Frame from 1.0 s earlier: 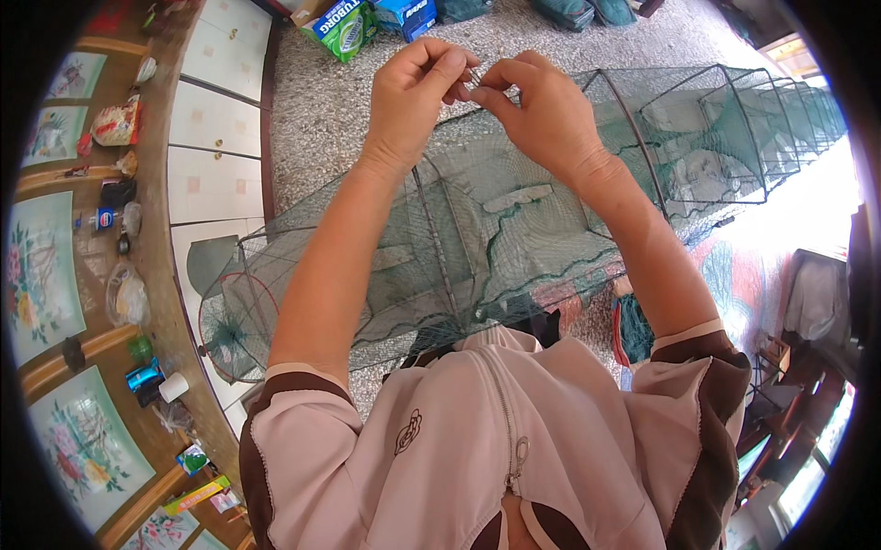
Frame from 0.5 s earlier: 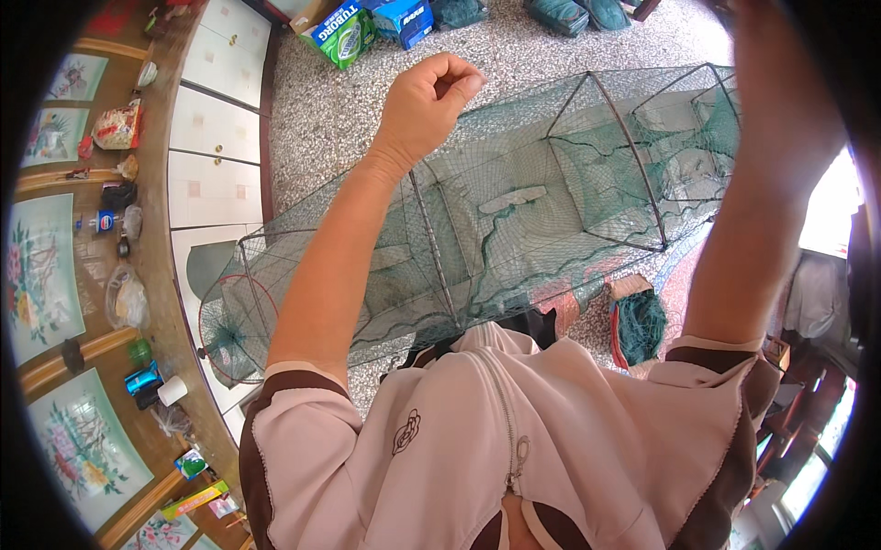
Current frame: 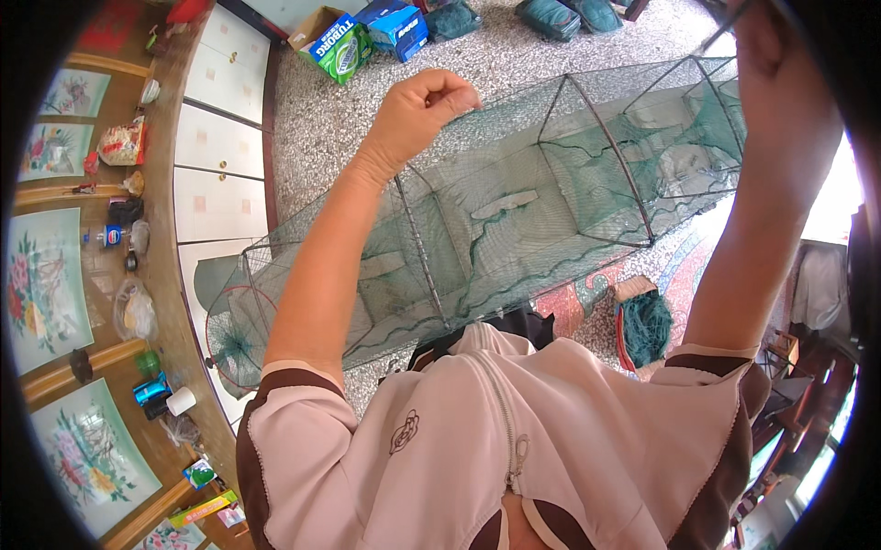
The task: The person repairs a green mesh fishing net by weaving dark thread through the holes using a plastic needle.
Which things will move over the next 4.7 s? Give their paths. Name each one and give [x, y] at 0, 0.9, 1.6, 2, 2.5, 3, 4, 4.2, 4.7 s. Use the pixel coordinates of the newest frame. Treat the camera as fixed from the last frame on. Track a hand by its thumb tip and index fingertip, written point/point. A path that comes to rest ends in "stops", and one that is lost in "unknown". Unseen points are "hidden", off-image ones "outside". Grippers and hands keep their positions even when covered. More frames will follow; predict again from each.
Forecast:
dark plastic netting needle with thread: hidden hidden [469, 96] [477, 93] hidden hidden hidden hidden [494, 107]
left hand: [479, 99]/[481, 102] [448, 72]/[455, 80] [456, 72]/[462, 81] [441, 66]/[452, 72] [483, 89]/[480, 92] [498, 99]/[495, 98] [473, 64]/[478, 73] [471, 62]/[476, 72] [482, 83]/[486, 87]

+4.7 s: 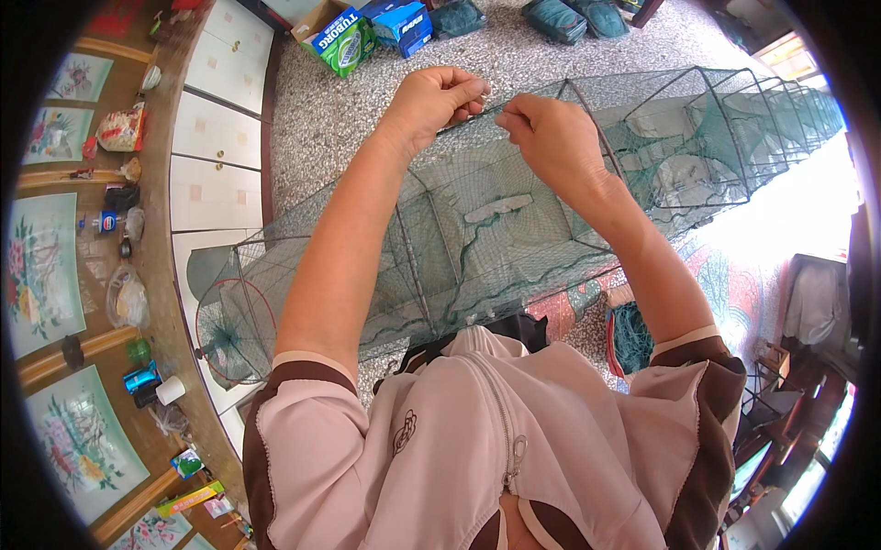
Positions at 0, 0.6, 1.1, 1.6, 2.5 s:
dark plastic netting needle with thread: [493, 109] [484, 82] [482, 28] hidden hidden
left hand: [482, 84]/[485, 88] [470, 58]/[478, 67] [478, 76]/[481, 80] [498, 78]/[503, 82] [493, 54]/[495, 62]
right hand: [503, 117]/[514, 123] [491, 88]/[495, 88] outside unknown

